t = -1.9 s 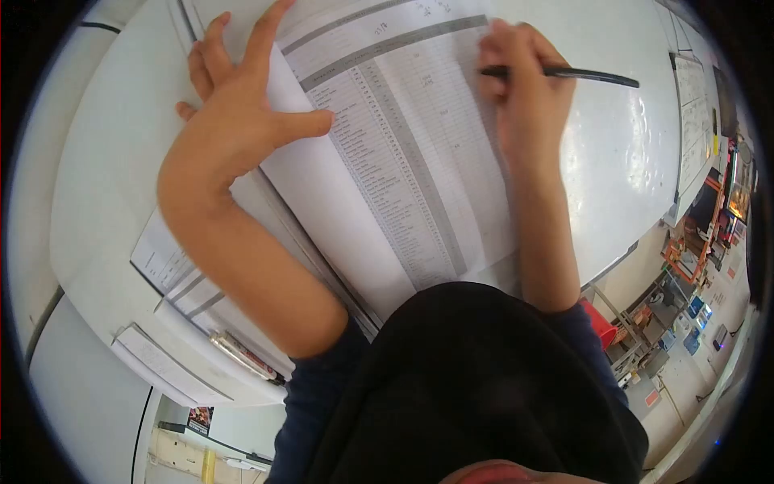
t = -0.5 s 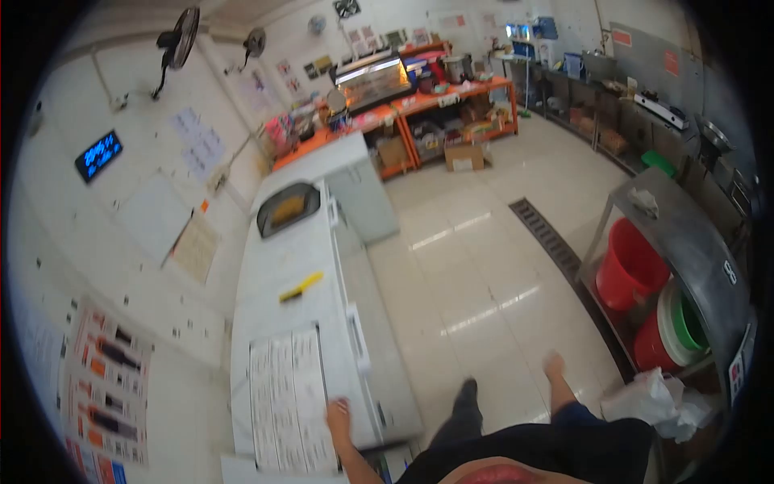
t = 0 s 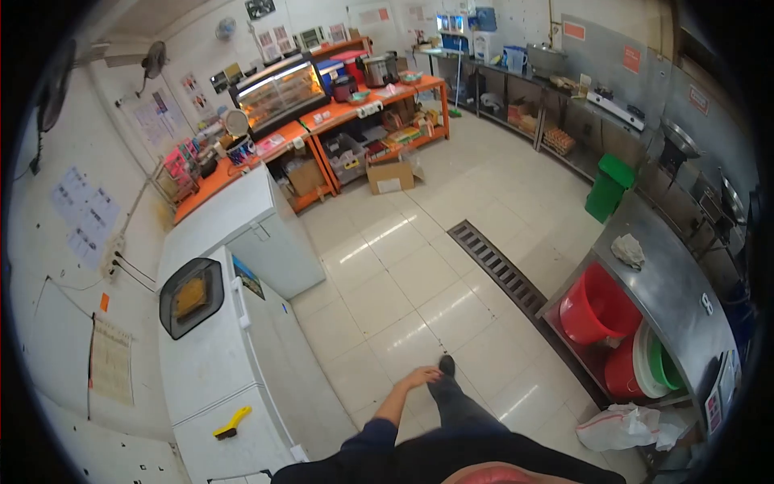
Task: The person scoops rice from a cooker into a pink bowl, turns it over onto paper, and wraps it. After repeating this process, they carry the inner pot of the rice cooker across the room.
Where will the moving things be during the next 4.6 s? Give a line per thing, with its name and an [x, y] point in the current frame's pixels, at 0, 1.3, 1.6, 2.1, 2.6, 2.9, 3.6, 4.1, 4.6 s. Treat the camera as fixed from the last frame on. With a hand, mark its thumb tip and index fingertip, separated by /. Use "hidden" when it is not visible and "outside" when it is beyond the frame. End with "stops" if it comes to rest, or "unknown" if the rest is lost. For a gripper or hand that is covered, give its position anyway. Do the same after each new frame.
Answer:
small pink bowl: hidden [266, 143] [266, 143] [266, 143] [263, 140] [242, 129] [234, 146] [235, 145] [226, 141]
white rice paddle: hidden [271, 141] [271, 141] [271, 141] [269, 141] [260, 132] [240, 150] [240, 149] [235, 136]
left hand: [437, 375]/[441, 373] [319, 170]/[319, 172] [290, 168]/[287, 171] [271, 142]/[260, 142] [268, 139]/[258, 140] [247, 129]/[237, 130] [236, 143]/[232, 146] [238, 143]/[233, 145] [230, 138]/[224, 142]
right hand: [537, 442]/[540, 443] [411, 194]/[414, 195] [331, 139]/[333, 141] [286, 138]/[285, 141] [270, 143]/[271, 140] [264, 129]/[264, 131] [242, 147]/[242, 147] [241, 146]/[240, 149] [237, 133]/[237, 134]

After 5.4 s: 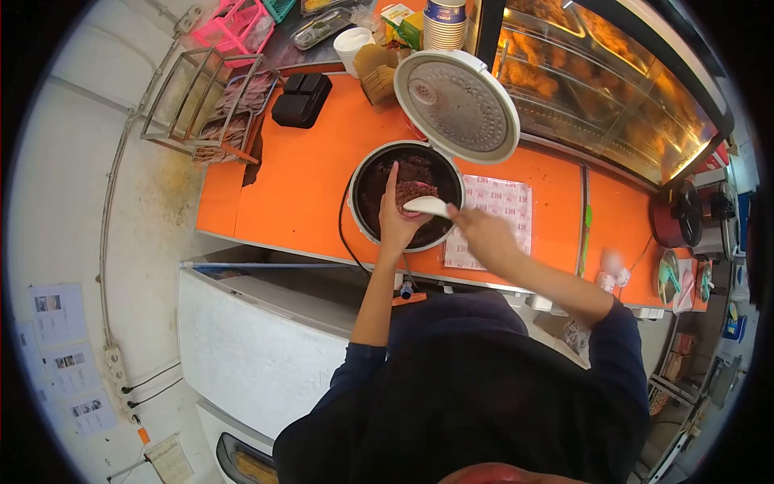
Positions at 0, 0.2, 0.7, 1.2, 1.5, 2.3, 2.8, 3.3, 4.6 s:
small pink bowl: [415, 197] [392, 195] [373, 195] [397, 199] [402, 200] [408, 204] [410, 202] [402, 209] [387, 200]
white rice paddle: [431, 207] [442, 178] [406, 214] [434, 161] [445, 159] [426, 190] [423, 183] [413, 206] [418, 197]
left hand: [436, 213]/[398, 164] [411, 207]/[369, 164] [390, 212]/[318, 176] [417, 225]/[389, 184] [425, 229]/[396, 186] [430, 224]/[396, 183] [430, 221]/[394, 177] [417, 229]/[407, 191] [412, 215]/[377, 177]
right hand: [470, 231]/[452, 206] [466, 179]/[463, 181] [418, 207]/[415, 205] [464, 173]/[462, 168] [468, 175]/[467, 178] [439, 199]/[445, 206] [446, 198]/[448, 200] [435, 211]/[437, 206] [433, 224]/[434, 223]

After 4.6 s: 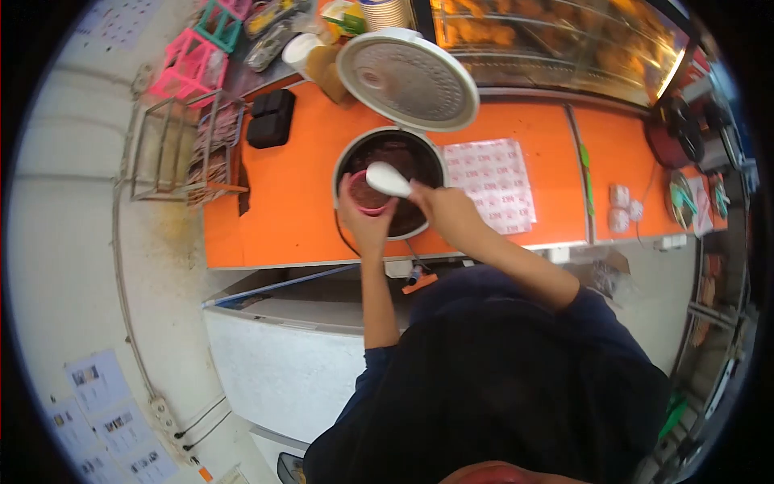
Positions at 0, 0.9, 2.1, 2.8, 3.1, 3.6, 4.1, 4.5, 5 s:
small pink bowl: [369, 194] [492, 181] [542, 160] stops
white rice paddle: [393, 183] [556, 188] stops
pink-printed wrapping paper sheet: [489, 186] [489, 186] [490, 184] [486, 185] [483, 190] [484, 207] [494, 209] [491, 209] [487, 205]
left hand: [395, 202]/[349, 174] [485, 237]/[481, 209] [475, 230]/[477, 229] [490, 231]/[496, 211] [498, 230]/[498, 203] [504, 234]/[496, 210] [496, 241]/[498, 225] [477, 223]/[479, 216] [474, 207]/[474, 193]
right hand: [414, 206]/[417, 204] [505, 175]/[501, 164] [531, 226]/[531, 224] [501, 174]/[493, 150] [478, 176]/[465, 159] [496, 200]/[494, 199] [506, 225]/[503, 216] [515, 212]/[511, 207] [503, 194]/[499, 187]

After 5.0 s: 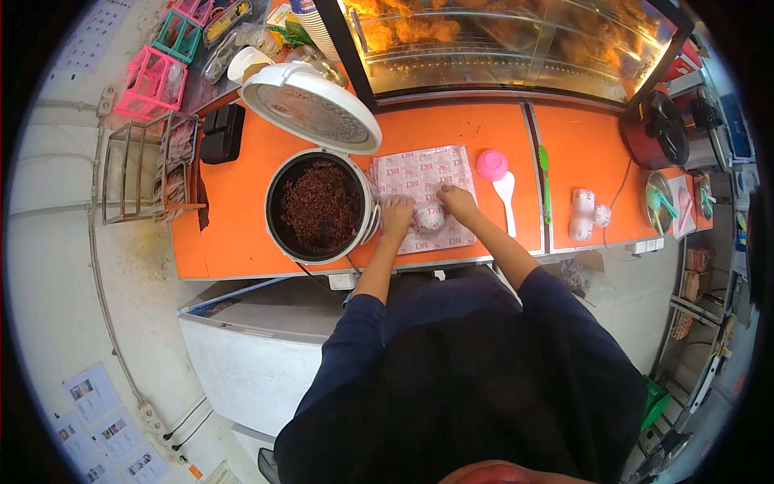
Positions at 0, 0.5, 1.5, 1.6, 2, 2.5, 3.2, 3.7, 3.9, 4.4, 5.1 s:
small pink bowl: [492, 165] [492, 165] [492, 165] [492, 165] [497, 163] [365, 277] [336, 277] [343, 279] [343, 279] [346, 279] [292, 264]
white rice paddle: [507, 195] [507, 195] [507, 195] [507, 195] [507, 195] [461, 198] [326, 210] [318, 198] [332, 203] [326, 212] [323, 203]
pink-printed wrapping paper sheet: [428, 217] [420, 222] [605, 248] [600, 238] [599, 228] stops
left hand: [413, 220]/[411, 206] [422, 247]/[415, 238] [529, 218]/[510, 201] [519, 219]/[496, 203] [498, 179]/[508, 152] [386, 308]/[340, 257] [350, 295]/[318, 265] [355, 300]/[321, 262] [357, 298]/[323, 262] [358, 298]/[324, 264] [310, 273]/[266, 256]
right hand: [445, 204]/[441, 197] [412, 220]/[425, 203] [616, 245]/[609, 250] [613, 239]/[608, 247] [547, 208]/[554, 198] [470, 220]/[464, 207] [334, 204]/[339, 200] [310, 184]/[315, 184] [339, 194]/[334, 196] [330, 205]/[324, 211] [326, 195]/[320, 202]

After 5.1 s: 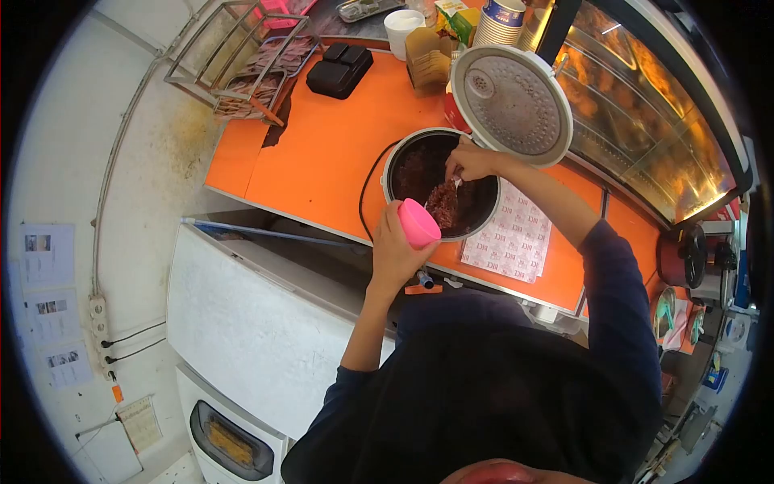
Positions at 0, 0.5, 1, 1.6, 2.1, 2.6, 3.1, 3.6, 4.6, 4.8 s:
small pink bowl: [417, 224] [429, 178] [416, 189] [428, 259] [434, 261] [409, 250] [428, 183] [383, 223] [395, 214] [429, 192]
white rice paddle: [453, 185] [430, 161] [458, 150] [443, 201] [437, 199] [445, 185] [437, 187] [439, 182] [454, 171] [448, 158]
left hand: [436, 241]/[401, 202] [454, 189]/[412, 162] [438, 203]/[399, 172] [442, 283]/[422, 241] [447, 286]/[430, 242] [431, 272]/[406, 232] [449, 200]/[408, 159] [406, 236]/[337, 210] [417, 228]/[349, 189] [449, 208]/[386, 160]
right hand: [463, 180]/[451, 182] [460, 179]/[457, 157] [482, 146]/[473, 138] [455, 192]/[450, 193] [450, 193]/[442, 193] [465, 174]/[457, 171] [474, 224]/[464, 200] [461, 178]/[457, 175] [476, 167]/[467, 162] [483, 179]/[476, 162]

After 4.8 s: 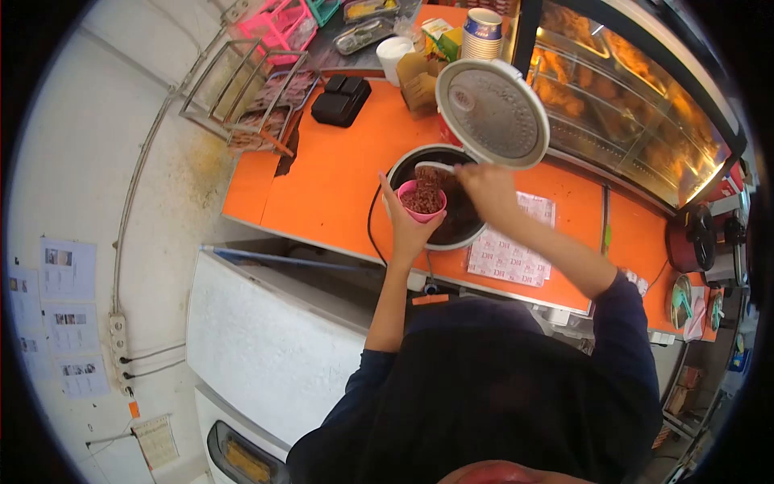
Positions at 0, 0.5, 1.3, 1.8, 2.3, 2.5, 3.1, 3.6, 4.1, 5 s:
small pink bowl: [422, 201] [452, 182] [434, 192] [403, 197] [402, 198] [415, 196] [433, 194] [445, 203] [440, 198] [534, 265]
white rice paddle: [437, 168] [463, 169] [453, 191] [437, 216] [449, 182] [447, 158] [449, 199] [446, 188] [451, 198] [452, 201]
left hand: [443, 214]/[381, 175] [475, 195]/[417, 156] [456, 205]/[408, 166] [425, 214]/[362, 173] [425, 217]/[384, 175] [434, 214]/[387, 172] [456, 214]/[426, 175] [454, 225]/[446, 184] [457, 223]/[438, 177] [527, 289]/[528, 245]
right hand: [470, 184]/[462, 169] [486, 212]/[481, 182] [491, 209]/[476, 197] [450, 199]/[450, 195] [476, 176]/[471, 173] [486, 161]/[477, 154] [479, 230]/[468, 207] [489, 205]/[470, 188] [484, 218]/[478, 203] [548, 252]/[528, 245]

